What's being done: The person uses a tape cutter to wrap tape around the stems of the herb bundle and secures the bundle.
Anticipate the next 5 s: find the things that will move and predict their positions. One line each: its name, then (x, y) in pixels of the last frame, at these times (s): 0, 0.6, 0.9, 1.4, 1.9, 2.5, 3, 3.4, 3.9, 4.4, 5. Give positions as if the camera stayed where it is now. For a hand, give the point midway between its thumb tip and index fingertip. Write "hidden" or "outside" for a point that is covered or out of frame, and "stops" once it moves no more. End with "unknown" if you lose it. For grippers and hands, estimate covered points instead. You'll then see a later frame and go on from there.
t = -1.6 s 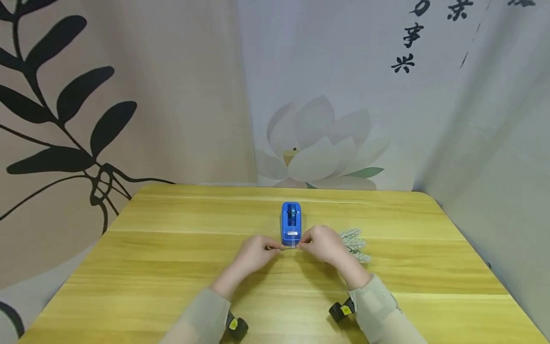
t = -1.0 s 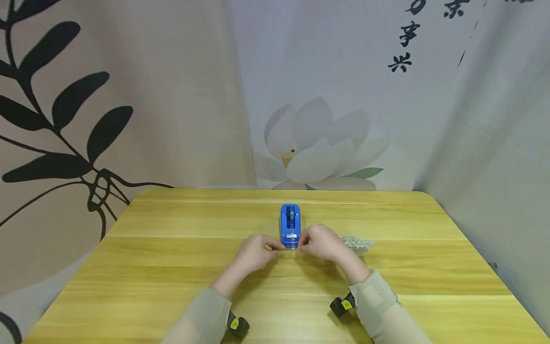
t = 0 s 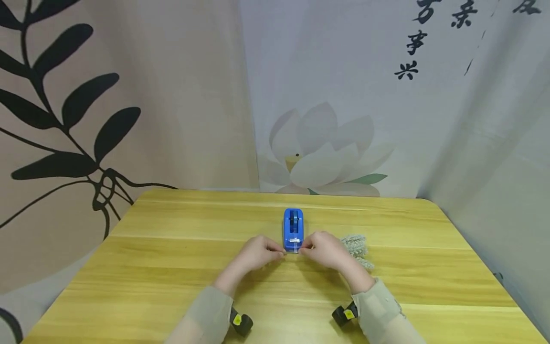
left hand: (278, 255) (278, 255) (278, 255) (278, 257) (276, 232) (282, 217) stops

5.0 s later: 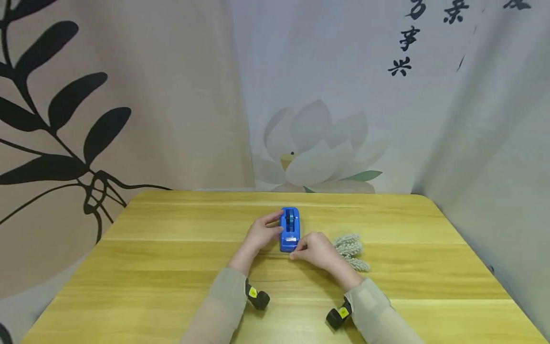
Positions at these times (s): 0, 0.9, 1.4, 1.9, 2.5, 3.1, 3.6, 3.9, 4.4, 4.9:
left hand: (277, 219) (278, 248) (277, 244) (274, 243) stops
right hand: (287, 256) (290, 252) (292, 247) (292, 244) stops

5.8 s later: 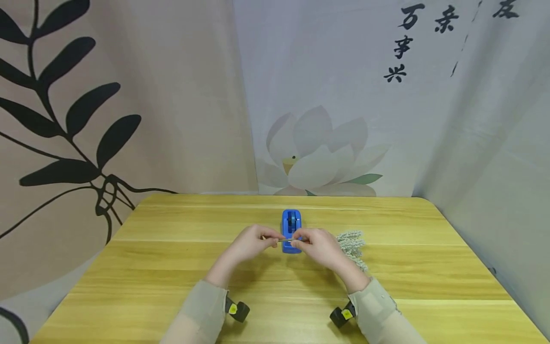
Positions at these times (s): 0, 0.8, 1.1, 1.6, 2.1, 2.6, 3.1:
dried herb bundle with pale green heads: (349, 245) (363, 236) (364, 235) (366, 244) (362, 256) stops
left hand: (275, 239) (285, 240) (283, 244) (273, 256) (265, 264) (260, 272) (261, 273)
right hand: (286, 242) (298, 242) (303, 246) (307, 256) (304, 265) (304, 272) (304, 273)

